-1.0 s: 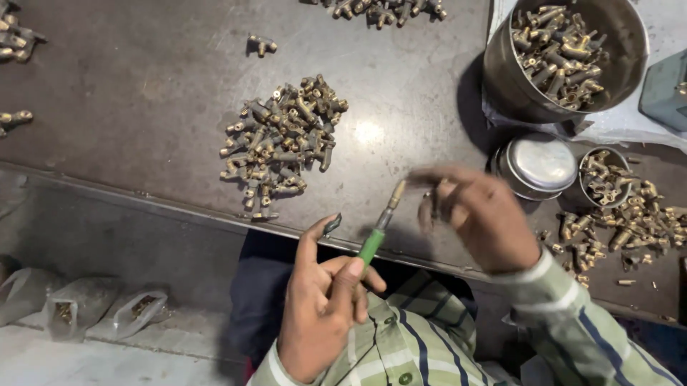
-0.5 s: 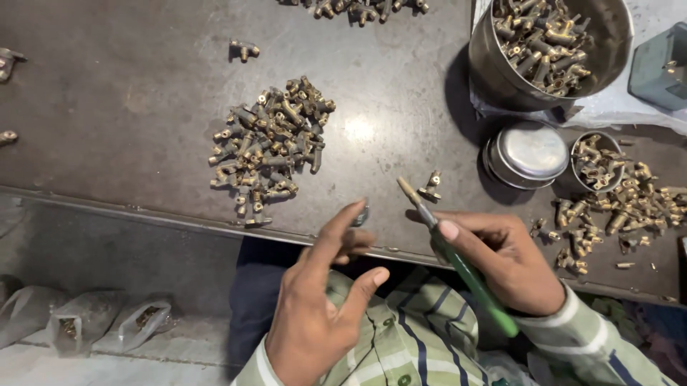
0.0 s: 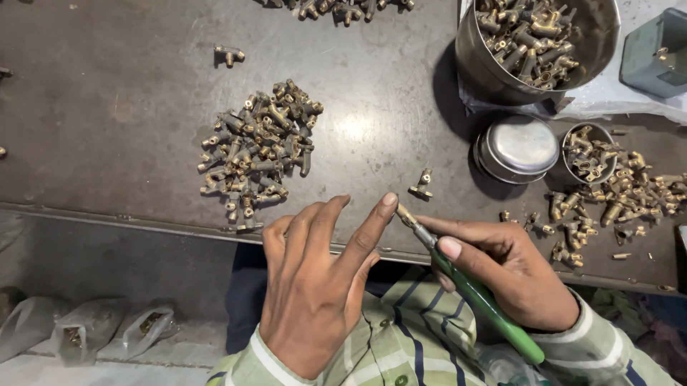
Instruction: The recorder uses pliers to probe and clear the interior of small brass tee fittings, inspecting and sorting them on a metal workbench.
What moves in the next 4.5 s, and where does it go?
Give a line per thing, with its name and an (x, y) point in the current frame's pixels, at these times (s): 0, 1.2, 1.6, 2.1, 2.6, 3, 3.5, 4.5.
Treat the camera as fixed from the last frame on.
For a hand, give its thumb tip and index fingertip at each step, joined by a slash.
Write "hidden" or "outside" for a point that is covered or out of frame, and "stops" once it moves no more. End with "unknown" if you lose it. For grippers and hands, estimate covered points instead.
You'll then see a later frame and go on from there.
green-handled tool: (470, 287) (363, 230) (354, 235) (350, 247) (374, 243) (365, 242) (348, 238) (355, 249)
small flanged brass piece: (422, 190) (423, 185) (419, 190) (421, 194) (424, 188) (421, 190) (408, 190) (415, 202)
brass tee fitting: hidden hidden hidden hidden hidden (472, 139) (428, 180) (432, 194)
left hand: (371, 259)/(390, 196) (336, 251)/(335, 224) (334, 246)/(319, 214) (332, 241)/(313, 208) (356, 252)/(355, 229) (356, 256)/(342, 224) (328, 261)/(337, 239) (346, 263)/(331, 225)
right hand: (445, 248)/(414, 223) (455, 165)/(432, 152) (447, 178)/(424, 162) (437, 185)/(425, 177) (446, 173)/(433, 163) (494, 131)/(474, 139) (454, 171)/(431, 167) (445, 174)/(421, 183)

